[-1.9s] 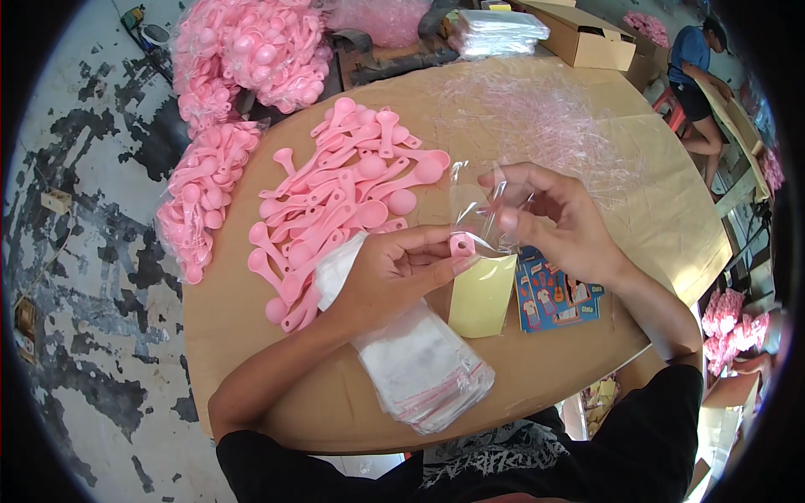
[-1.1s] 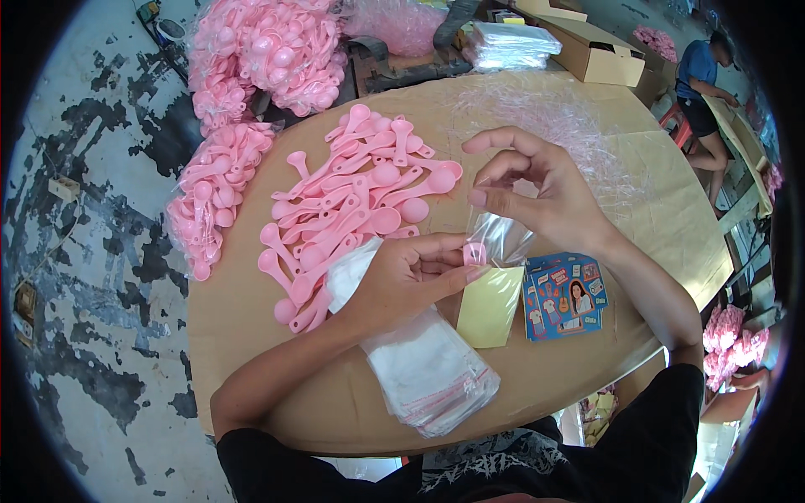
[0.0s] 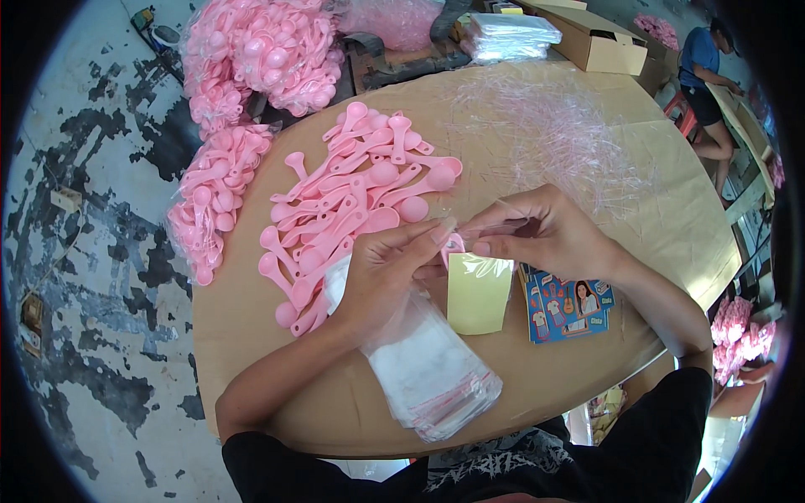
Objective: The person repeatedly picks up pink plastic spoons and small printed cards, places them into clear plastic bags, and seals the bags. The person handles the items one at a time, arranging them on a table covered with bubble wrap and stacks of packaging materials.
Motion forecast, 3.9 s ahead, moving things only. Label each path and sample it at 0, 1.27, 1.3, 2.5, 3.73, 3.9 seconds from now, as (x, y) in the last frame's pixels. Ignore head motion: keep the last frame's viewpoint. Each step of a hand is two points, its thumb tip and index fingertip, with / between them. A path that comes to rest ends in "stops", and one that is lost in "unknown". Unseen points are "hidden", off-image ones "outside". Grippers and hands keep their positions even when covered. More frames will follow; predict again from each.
clear bag packed with card and pink spoon: (479, 284) (488, 290) (490, 290) (658, 233) hidden hidden
clear plastic bag: (423, 357) (423, 357) (423, 357) (423, 357) (451, 304) (483, 256)
left hand: (436, 230)/(455, 220) (442, 256)/(455, 258) (444, 258)/(455, 259) (422, 219)/(438, 204) (394, 223)/(422, 227) (415, 243)/(428, 251)
right hand: (480, 246)/(462, 232) (532, 251)/(511, 259) (533, 250)/(512, 259) (673, 211)/(661, 162) (487, 277)/(489, 284) (517, 214)/(519, 229)

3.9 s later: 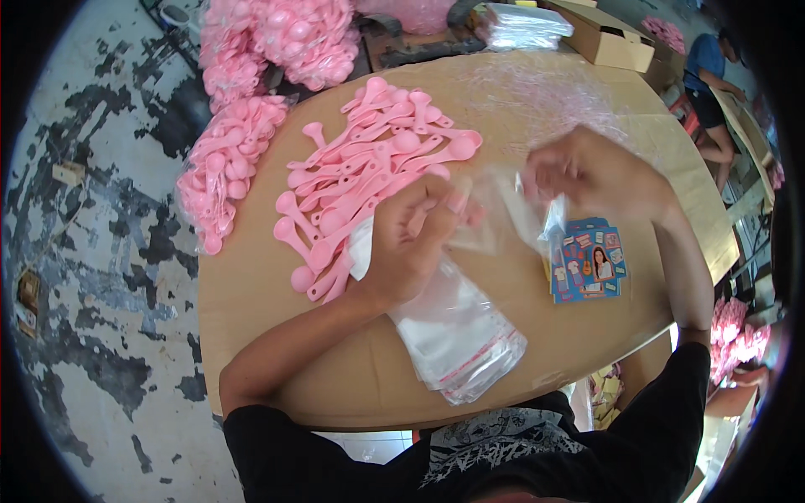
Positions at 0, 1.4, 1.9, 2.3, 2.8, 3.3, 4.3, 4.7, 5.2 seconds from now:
clear plastic bag: (509, 211) (414, 190) (381, 180) (404, 190) (425, 182) (419, 184) (460, 195) (441, 182) (446, 185)
blue printed card with yellow back: (587, 264) (549, 236) (538, 172) (514, 176) (475, 196) (434, 187) (410, 191) (396, 185) (398, 186)
pink plastic spoon: hidden hidden hidden hidden hidden hidden (441, 153) (467, 169) (467, 169)
left hand: (448, 195)/(457, 206) (466, 193)/(471, 179) (444, 179)/(455, 178) (446, 174)/(457, 159) (485, 206)/(487, 177) (452, 170)/(472, 143) (467, 205)/(446, 161) (451, 187)/(430, 153) (446, 185)/(431, 156)
right hand: (538, 177)/(538, 192) (554, 246)/(538, 223) (552, 187)/(534, 174) (528, 190)/(520, 189) (504, 213)/(493, 211) (472, 188)/(464, 183) (467, 148)/(456, 134) (469, 140)/(465, 125) (473, 139)/(473, 135)

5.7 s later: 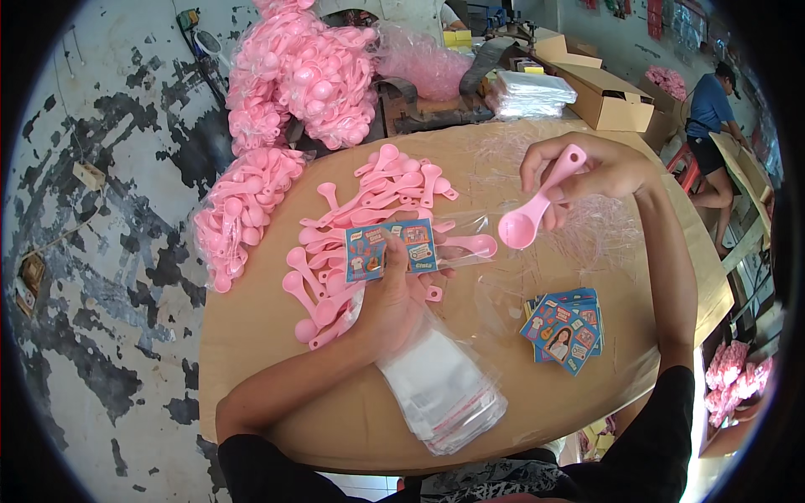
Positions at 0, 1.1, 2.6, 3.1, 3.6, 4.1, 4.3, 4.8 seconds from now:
clear plastic bag: (428, 248) (540, 150) (476, 293) (481, 297) stops
blue printed card with yellow back: (390, 249) (500, 164) (479, 316) (484, 321) stops
pink plastic spoon: (541, 201) (598, 147) (467, 275) (473, 279) stops
left hand: (383, 234)/(423, 225) (404, 229)/(434, 217) (439, 250)/(462, 242) (445, 257)/(454, 230) (448, 268)/(455, 237) (449, 270)/(452, 235) (449, 272)/(451, 237) (446, 263)/(453, 230)
right hand: (550, 196)/(542, 196) (620, 115)/(610, 117) (485, 221)/(467, 213) (466, 239)/(458, 221) (476, 241)/(470, 224) (486, 236)/(478, 215) (476, 245)/(469, 225) (525, 160)/(520, 159)

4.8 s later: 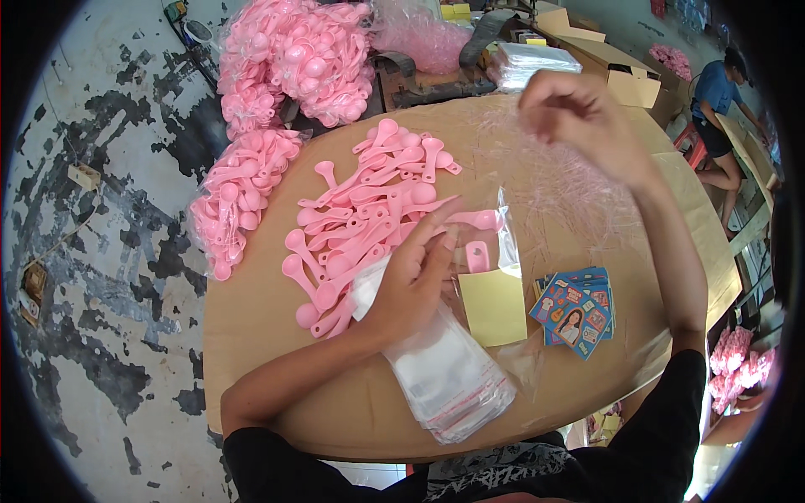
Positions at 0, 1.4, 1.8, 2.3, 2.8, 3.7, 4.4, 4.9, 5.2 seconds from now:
clear plastic bag: (491, 279) (486, 264) (494, 281) (494, 285) (540, 215) hidden hidden hidden hidden
blue printed card with yellow back: (493, 307) (487, 287) (493, 291) (494, 295) (539, 229) hidden hidden hidden hidden
pink plastic spoon: (478, 259) (472, 238) (480, 245) (479, 249) (536, 164) hidden hidden hidden hidden
clear plastic bag: (521, 358) (521, 358) (521, 358) (521, 358) (521, 358) (525, 277) (476, 237) (466, 213) (463, 226)
left hand: (451, 241)/(458, 206) (460, 232)/(478, 221) (460, 247)/(477, 239) (481, 273)/(460, 268) (475, 245)/(470, 212) (436, 211)/(462, 214) (444, 226)/(461, 210) (396, 221)/(470, 212) (430, 232)/(478, 221)
right hand: (535, 130)/(529, 130) (499, 225)/(482, 220) (526, 237)/(503, 238) (537, 241)/(519, 250) (557, 210)/(542, 173) (523, 277)/(523, 254) (502, 256)/(486, 212) (505, 202)/(514, 194) (498, 215)/(505, 210)

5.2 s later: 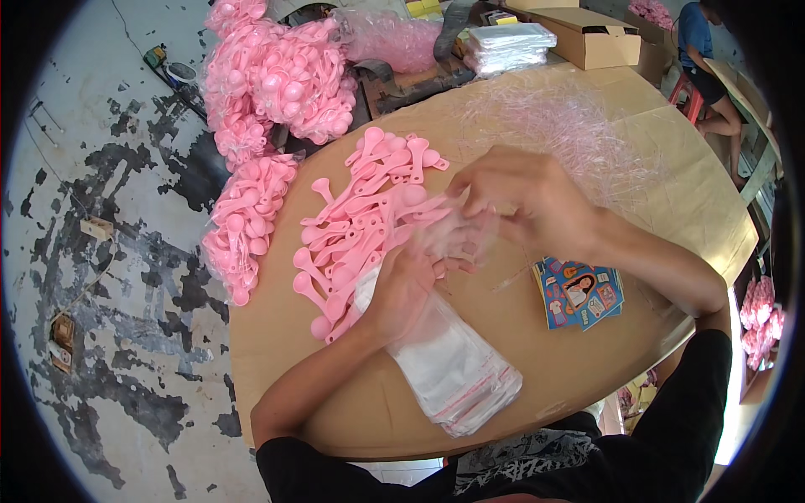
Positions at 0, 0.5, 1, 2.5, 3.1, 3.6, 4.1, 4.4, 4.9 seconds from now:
clear plastic bag: (434, 226) (408, 230) (429, 239) (437, 225) (440, 242) (418, 231) (430, 231) (423, 230) (432, 228)
blue printed card with yellow back: (584, 290) (582, 285) (567, 232) (432, 228) (423, 246) (388, 243) stops
pink plastic spoon: (459, 214) (459, 214) (459, 214) (459, 214) (459, 214) (459, 214) (477, 180) (544, 155) (519, 199)
left hand: (407, 237)/(462, 215) (431, 232)/(447, 222) (436, 237)/(445, 230) (449, 233)/(446, 201) (450, 245)/(439, 202) (436, 236)/(412, 205) (433, 238)/(410, 202) (419, 234)/(402, 190) (421, 232)/(405, 188)
right hand: (477, 207)/(481, 202) (589, 284)/(582, 235) (570, 219)/(563, 214) (460, 228)/(448, 226) (449, 232)/(442, 233) (478, 143)/(478, 165) (491, 196)/(478, 182) (540, 156)/(539, 165) (533, 192)/(514, 192)

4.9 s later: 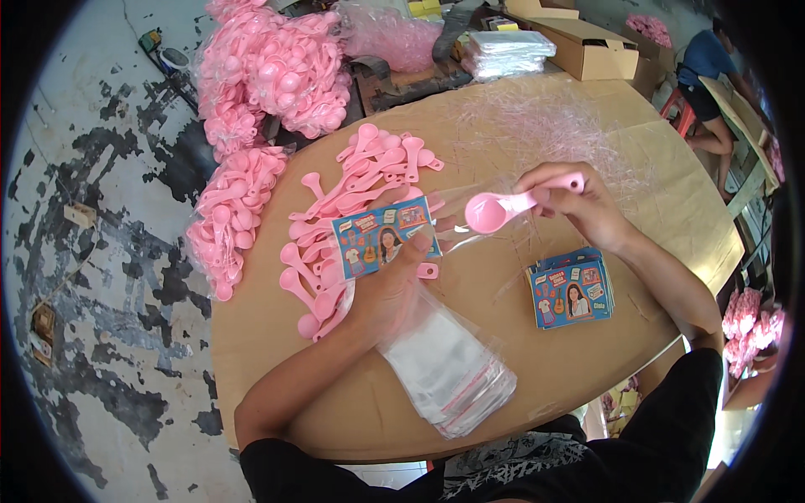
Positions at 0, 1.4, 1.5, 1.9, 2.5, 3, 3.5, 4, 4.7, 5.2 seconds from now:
clear plastic bag: (430, 226) (458, 251) (462, 247) (480, 263) (483, 277) (479, 262) (477, 249) (478, 268) (481, 268) (487, 270)
blue printed card with yellow back: (386, 236) (470, 276) (472, 273) (493, 286) (494, 299) (490, 288) (490, 282) (484, 285) (483, 281) (487, 279)
pink plastic spoon: (521, 201) (441, 254) (442, 240) (460, 255) (458, 266) (450, 260) (457, 248) (454, 245) (447, 238) hidden
left hand: (421, 230)/(403, 185) (473, 272)/(479, 228) (444, 233)/(466, 215) (430, 225)/(456, 211) (435, 235)/(454, 223) (428, 229)/(443, 208) (438, 236)/(450, 220) (439, 230)/(460, 224) (444, 232)/(458, 217) (449, 245)/(465, 238)
right hand: (533, 196)/(514, 194) (438, 164)/(428, 150) (452, 184)/(446, 181) (467, 197)/(459, 193) (453, 224)/(452, 208) (509, 104)/(510, 112) (513, 127)/(499, 113) (474, 236)/(456, 224) (483, 222)/(465, 212) (510, 229)/(488, 228)

